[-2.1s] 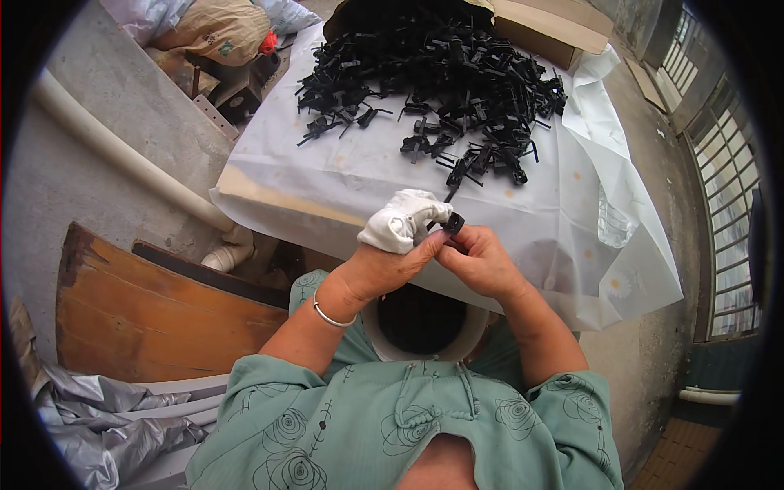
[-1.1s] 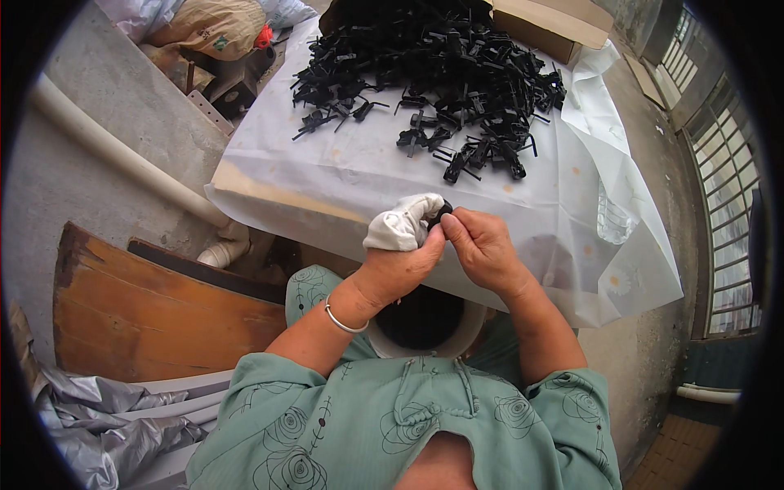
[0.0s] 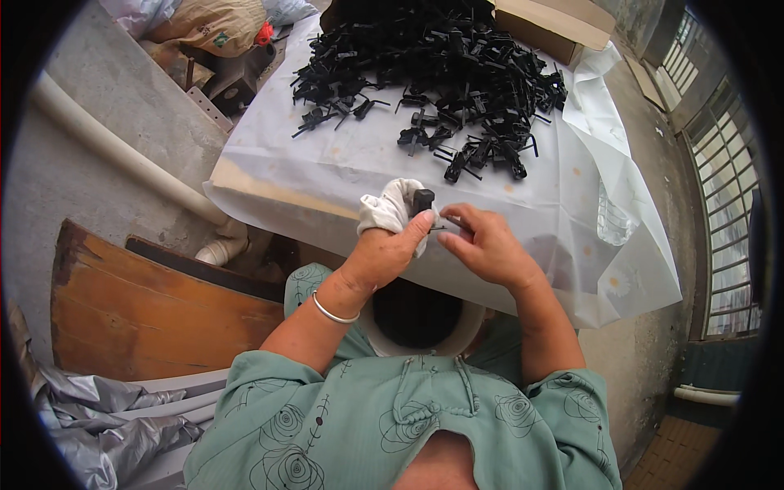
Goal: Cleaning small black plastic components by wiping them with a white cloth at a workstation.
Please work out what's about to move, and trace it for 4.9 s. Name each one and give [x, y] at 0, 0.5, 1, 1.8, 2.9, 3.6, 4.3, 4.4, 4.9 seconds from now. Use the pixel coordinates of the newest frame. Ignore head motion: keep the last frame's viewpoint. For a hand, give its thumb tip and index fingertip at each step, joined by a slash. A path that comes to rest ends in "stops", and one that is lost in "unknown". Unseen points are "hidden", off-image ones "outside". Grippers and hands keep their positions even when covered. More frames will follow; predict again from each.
white cloth: [391, 208] [403, 217] [399, 230] [379, 146] [395, 117] [412, 239] [376, 252] stops
black plastic component: [423, 202] [431, 220] [424, 223] hidden hidden hidden hidden hidden hidden
bunch of black plastic components: hidden hidden hidden hidden [443, 155] [371, 149] stops
black plastic component: hidden hidden hidden hidden [526, 189] [460, 252] [426, 245] [424, 249] [410, 249]
left hand: [428, 214]/[425, 188] [432, 233]/[445, 208] [424, 237]/[431, 217] [413, 145]/[425, 119] [436, 145]/[425, 130] [451, 241]/[458, 239] [427, 262]/[433, 236] [424, 259]/[427, 230] [418, 257]/[415, 226]
right hand: [446, 227]/[445, 226] [436, 230]/[445, 229] [426, 229]/[433, 245] [538, 120]/[539, 129] [518, 186]/[524, 176] [471, 229]/[456, 226] [444, 250]/[450, 261] [436, 253]/[442, 265] [427, 254]/[428, 265]

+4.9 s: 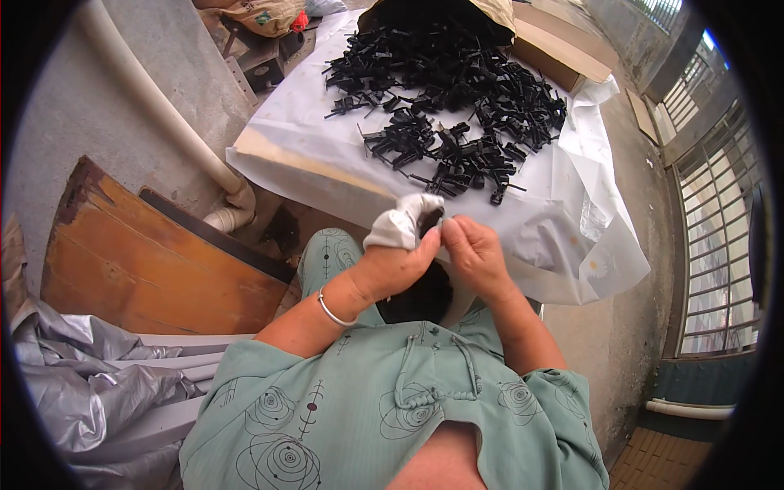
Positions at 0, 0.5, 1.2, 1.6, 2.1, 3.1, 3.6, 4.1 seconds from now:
white cloth: [399, 222] [411, 223] [407, 230] [412, 187] [411, 212] [396, 216] [406, 229] [406, 245]
black plastic component: [430, 220] [438, 223] [437, 235] hidden hidden hidden hidden hidden
black plastic component: hidden hidden hidden [457, 190] [452, 212] [424, 211] [432, 231] [430, 241]
left hand: [436, 227]/[436, 202] [439, 228]/[449, 206] [440, 243]/[450, 215] [439, 193]/[455, 170] [443, 215]/[451, 204] [430, 221]/[432, 197] [433, 244]/[444, 231] [432, 253]/[434, 238]
right hand: [444, 226]/[442, 237] [445, 238]/[450, 230] [450, 220]/[454, 230] [467, 196]/[474, 184] [447, 227]/[454, 221] [442, 246]/[444, 238] [447, 231]/[453, 241] [430, 244]/[433, 260]

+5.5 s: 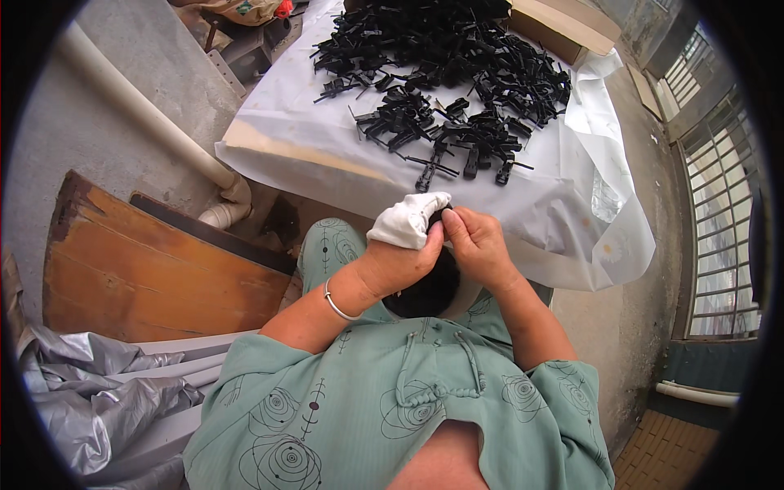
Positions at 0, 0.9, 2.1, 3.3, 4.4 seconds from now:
white cloth: [404, 220] [402, 212] [416, 152] [396, 194] [388, 195]
black plastic component: [428, 175] [428, 175] [457, 154] [424, 191] hidden
left hand: [439, 223]/[442, 199] [433, 223]/[445, 204] [458, 159]/[459, 132] [432, 202]/[434, 172] [421, 198]/[423, 179]
right hand: [444, 213]/[446, 229] [443, 219]/[447, 230] [459, 211]/[459, 196] [454, 219]/[457, 218] [461, 168]/[466, 166]

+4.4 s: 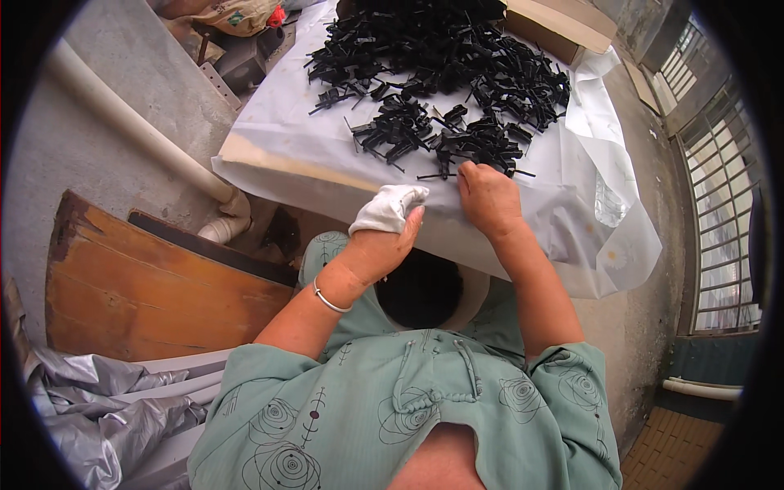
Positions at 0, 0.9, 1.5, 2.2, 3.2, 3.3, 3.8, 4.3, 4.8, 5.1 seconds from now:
white cloth: [387, 208] [408, 211] [395, 207] [405, 227] [406, 219] [400, 216] [405, 219] [412, 218] [412, 223] [398, 217]
black plastic component: [467, 165] [443, 208] [421, 201] [431, 221] hidden hidden hidden hidden hidden hidden
black plastic component: hidden [437, 174] [437, 174] [437, 174] [445, 220] [440, 211] [440, 215] [438, 218] [438, 221] hidden
left hand: [422, 211]/[422, 192] [446, 216]/[450, 195] [428, 212]/[434, 188] [434, 230]/[439, 210] [441, 228]/[449, 204] [440, 228]/[446, 205] [437, 223]/[438, 196] [441, 229]/[452, 209] [439, 232]/[446, 209] [432, 230]/[435, 207]
right hand: [461, 178]/[466, 175] [449, 208]/[448, 224] [448, 229]/[452, 223] [437, 224]/[440, 238] [448, 212]/[457, 220] [448, 213]/[453, 227] [446, 217]/[444, 230] [450, 224]/[456, 224] [447, 218]/[457, 230] [489, 151]/[496, 145]

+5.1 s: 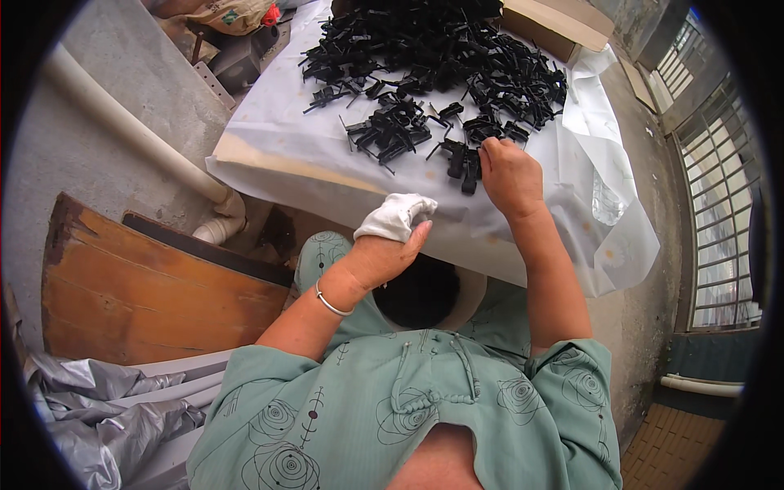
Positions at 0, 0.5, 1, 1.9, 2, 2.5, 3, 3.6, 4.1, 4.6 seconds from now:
white cloth: [393, 217] [392, 202] [409, 220] [408, 228] [409, 230] [391, 209] [408, 216] [394, 225] [409, 199] [404, 212]
black plastic component: hidden [436, 196] [445, 233] [440, 224] [441, 227] [420, 202] [433, 218] hidden hidden hidden
black plastic component: [470, 179] [470, 179] [470, 179] [470, 179] [470, 179] [470, 179] [470, 179] [469, 180] [438, 205] [439, 210]
left hand: [428, 229]/[431, 206] [429, 206]/[425, 178] [441, 229]/[454, 211] [438, 233]/[442, 211] [440, 233]/[443, 211] [426, 211]/[428, 187] [437, 229]/[447, 208] [428, 235]/[436, 208] [445, 210]/[445, 185] [443, 216]/[446, 192]
right hand: [485, 149]/[492, 143] [437, 232]/[452, 231] [450, 215]/[463, 218] [446, 223]/[450, 240] [449, 223]/[451, 241] [451, 237]/[453, 232] [447, 226]/[454, 235] [457, 185]/[469, 189] [448, 225]/[456, 225] [449, 211]/[452, 225]

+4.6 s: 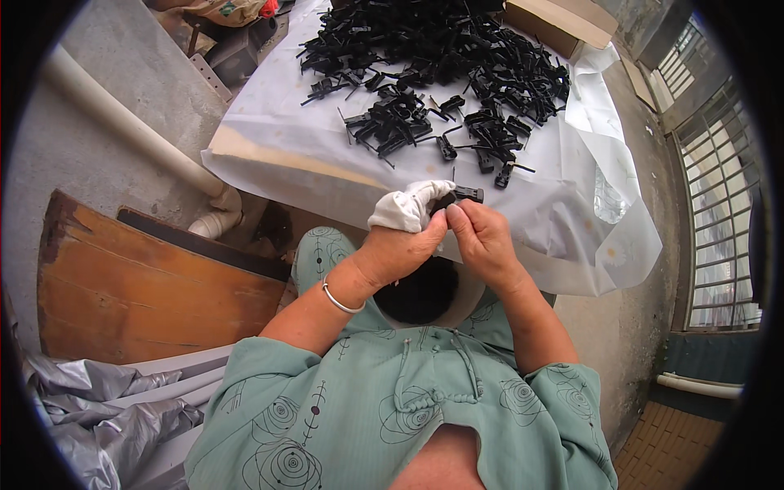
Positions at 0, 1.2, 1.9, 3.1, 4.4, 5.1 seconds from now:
white cloth: [405, 206] [415, 214] [394, 214] [408, 222] [419, 222] [409, 236]
black plastic component: [468, 195] [468, 195] [469, 194] [439, 217] [445, 216] [441, 231]
left hand: [445, 211]/[449, 186] [441, 222]/[455, 199] [429, 220]/[436, 204] [440, 223]/[442, 201] [445, 229]/[451, 210] [436, 244]/[444, 221]
right hand: [452, 206]/[454, 220] [451, 224]/[457, 221] [469, 205]/[473, 203] [447, 211]/[443, 229] [443, 224]/[448, 239] [456, 222]/[466, 237]

